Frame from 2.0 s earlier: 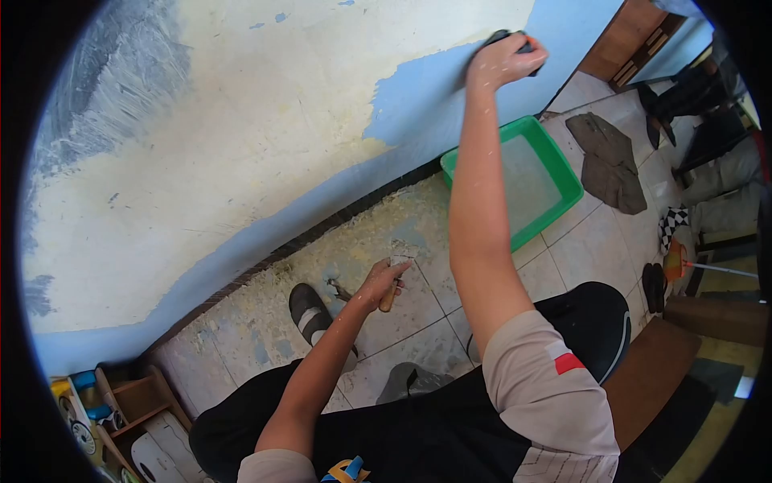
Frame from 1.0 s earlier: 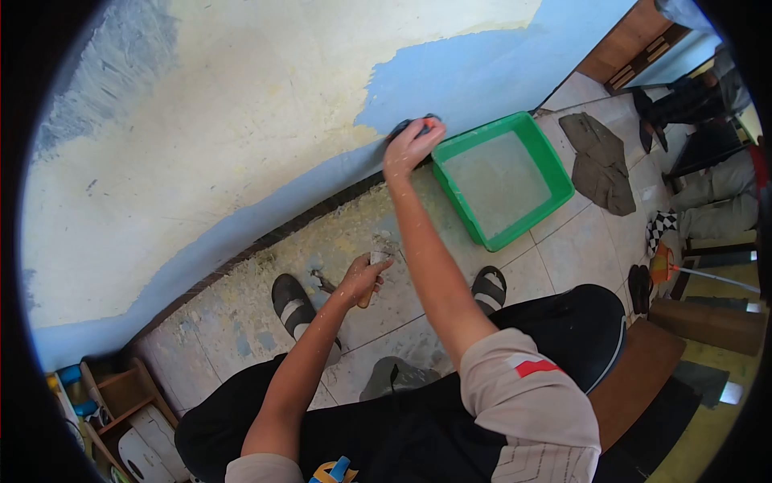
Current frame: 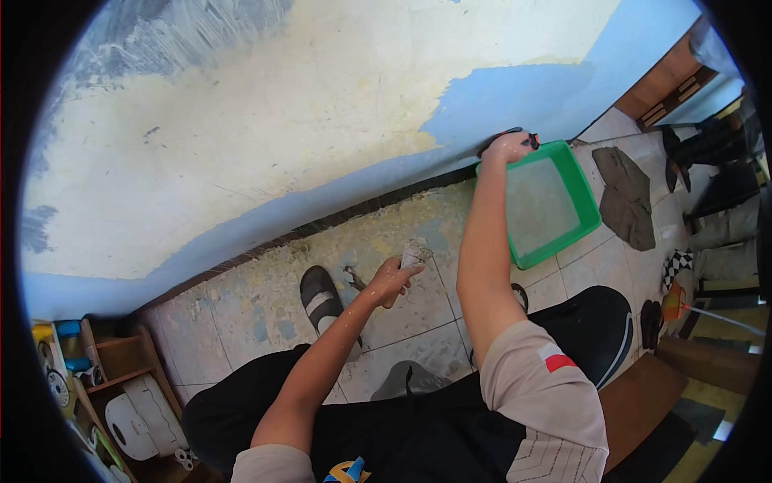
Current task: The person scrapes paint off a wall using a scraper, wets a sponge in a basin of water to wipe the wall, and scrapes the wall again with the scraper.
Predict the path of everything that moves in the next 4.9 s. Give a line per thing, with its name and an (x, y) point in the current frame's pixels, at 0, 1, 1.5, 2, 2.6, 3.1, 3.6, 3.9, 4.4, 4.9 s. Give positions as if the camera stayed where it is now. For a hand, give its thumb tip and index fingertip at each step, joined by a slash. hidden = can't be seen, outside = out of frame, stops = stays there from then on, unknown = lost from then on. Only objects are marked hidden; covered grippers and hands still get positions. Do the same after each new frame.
metal paint scraper with wooden handle: (408, 263) (438, 198) (445, 174) (446, 169) (454, 161) (444, 169) (444, 164) (443, 163) (443, 164) (439, 167)
black and red wiping cloth: (516, 136) (420, 254) stops
left hand: (424, 267)/(416, 270) (439, 187)/(436, 196) (445, 157)/(444, 174) (448, 157)/(437, 180) (457, 150)/(444, 172) (443, 160)/(441, 180) (445, 156)/(435, 180) (445, 153)/(433, 170) (444, 157)/(433, 173) (438, 159)/(426, 178)
right hand: (527, 133)/(525, 134) (455, 206)/(426, 221) (452, 176)/(445, 200) (449, 175)/(446, 196) (461, 163)/(447, 189) (451, 172)/(446, 198) (447, 170)/(438, 194) (445, 169)/(435, 197) (448, 170)/(434, 196) (441, 175)/(430, 202)

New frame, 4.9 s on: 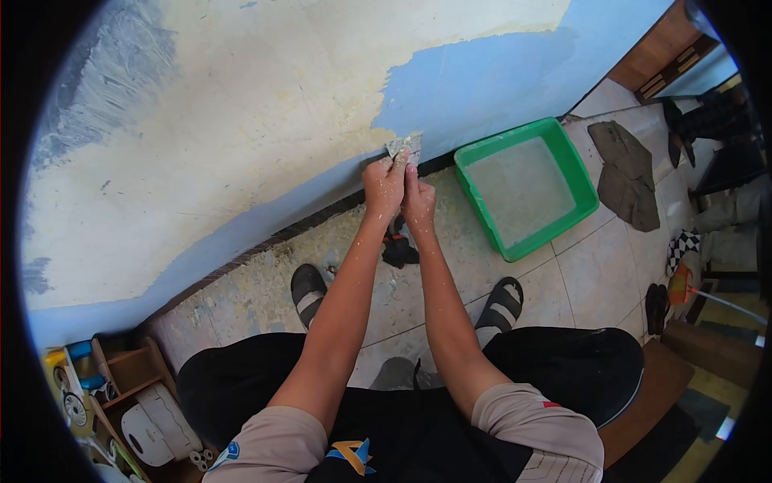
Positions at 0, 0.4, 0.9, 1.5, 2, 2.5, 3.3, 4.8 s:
left hand: (404, 153)/(394, 173) (405, 154)/(394, 175) (404, 155)/(395, 175) (404, 155)/(394, 178) (405, 146)/(396, 166) (410, 143)/(400, 162) (409, 147)/(402, 169) (414, 146)/(412, 166)
right hand: (410, 168)/(401, 198) (411, 167)/(401, 196) (410, 169)/(402, 197) (408, 168)/(400, 197) (410, 160)/(400, 190) (413, 156)/(402, 189) (417, 161)/(412, 194) (420, 159)/(414, 189)

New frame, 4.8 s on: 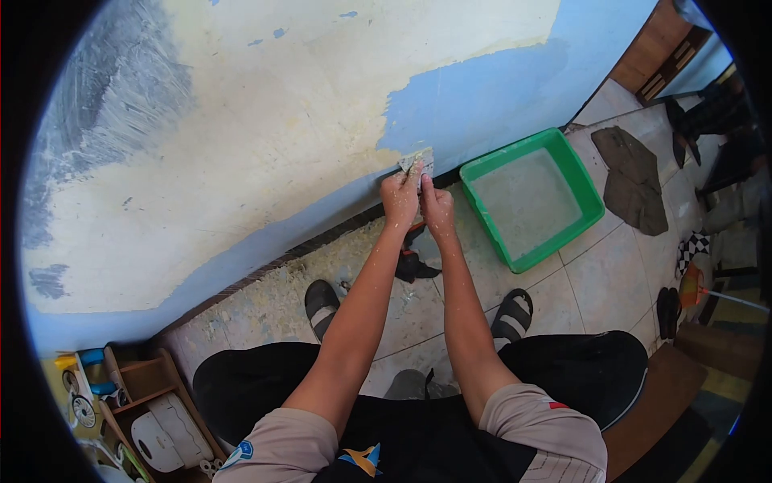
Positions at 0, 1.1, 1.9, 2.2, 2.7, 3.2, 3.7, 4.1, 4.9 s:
metal paint scraper with wooden handle: (420, 173) (423, 165) (423, 172) (424, 168) (447, 199) (471, 210) (483, 157) (465, 126) (471, 86)
left hand: (419, 164)/(418, 183) (423, 156)/(415, 176) (418, 161)/(423, 175) (420, 161)/(426, 174) (404, 222)/(415, 225) (425, 230)/(424, 233) (462, 182)/(478, 171) (452, 127)/(474, 131) (444, 84)/(480, 84)
right hand: (425, 176)/(421, 205) (431, 170)/(422, 199) (427, 176)/(420, 190) (430, 173)/(424, 188) (450, 210)/(460, 215) (486, 214)/(501, 201) (504, 167)/(528, 166) (488, 139)/(516, 150) (494, 100)/(519, 112)

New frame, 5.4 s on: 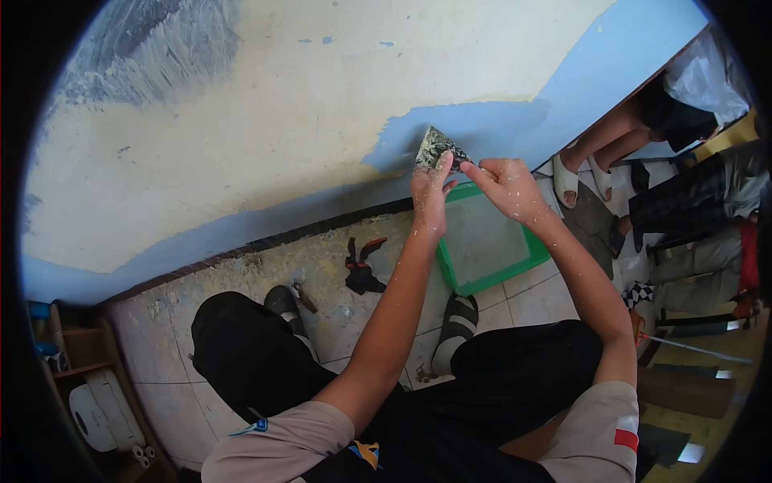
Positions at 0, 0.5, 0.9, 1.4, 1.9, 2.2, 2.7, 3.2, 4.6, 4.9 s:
metal paint scraper with wooden handle: (449, 155) (418, 229) (347, 256) (365, 246) (375, 248) (378, 250) (371, 251) (404, 197) (461, 134) (459, 134)
black and red wiping cloth: (362, 274) (362, 274) (371, 254) (375, 241) (394, 221) (397, 248) (403, 263) (392, 262) stops
left hand: (444, 155)/(446, 157) (411, 225)/(419, 224) (347, 250)/(350, 252) (368, 254)/(368, 253) (375, 259)/(375, 262) (378, 248)/(385, 259) (371, 249)/(373, 263) (408, 201)/(418, 199) (439, 123)/(466, 133) (438, 124)/(463, 135)
right hand: (466, 168)/(495, 186) (426, 235)/(430, 252) (374, 291)/(367, 264) (366, 240)/(371, 230) (389, 208)/(393, 206) (398, 227)/(388, 232) (403, 236)/(407, 242) (414, 209)/(417, 229) (474, 146)/(486, 145) (474, 149)/(488, 157)

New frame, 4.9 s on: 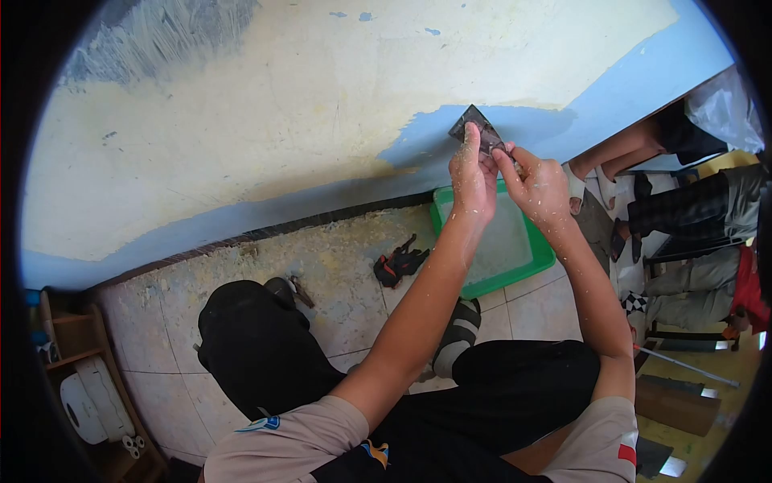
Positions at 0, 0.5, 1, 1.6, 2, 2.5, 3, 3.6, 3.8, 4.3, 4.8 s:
metal paint scraper with wooden handle: (487, 138) (486, 136) (469, 134) (471, 149) (477, 144) (479, 141) (405, 144) (473, 146) stops
left hand: (466, 125)/(491, 139) (460, 126)/(491, 135) (443, 127)/(476, 134) (442, 138)/(470, 146) (456, 134)/(479, 146) (454, 133)/(481, 144) (377, 143)/(419, 144) (451, 139)/(477, 150) stops
right hand: (501, 157)/(513, 165) (502, 151)/(513, 150) (491, 152)/(502, 148) (483, 163)/(496, 160) (490, 161)/(501, 161) (493, 158)/(505, 164) (428, 158)/(440, 150) (486, 164)/(497, 163) stops

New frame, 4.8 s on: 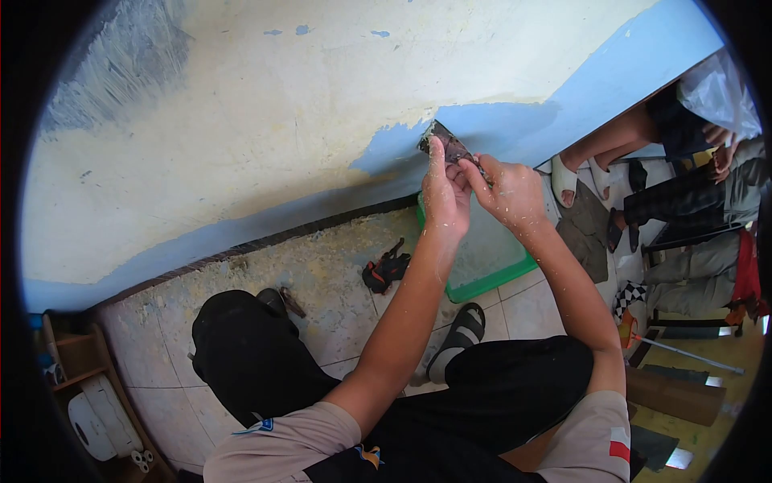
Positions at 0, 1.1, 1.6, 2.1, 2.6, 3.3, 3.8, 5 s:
metal paint scraper with wooden handle: (452, 147) (456, 145) (421, 152) (448, 148) (380, 157) (447, 154) stops
left hand: (428, 141)/(453, 152) (430, 138)/(459, 145) (391, 147)/(424, 154) (423, 139)/(450, 152) (355, 155)/(390, 155) (424, 145)/(448, 157) stops
right hand: (467, 168)/(480, 164) (471, 160)/(488, 166) (438, 170)/(459, 175) (461, 164)/(480, 174) (397, 168)/(425, 174) (460, 172)/(480, 183) stops

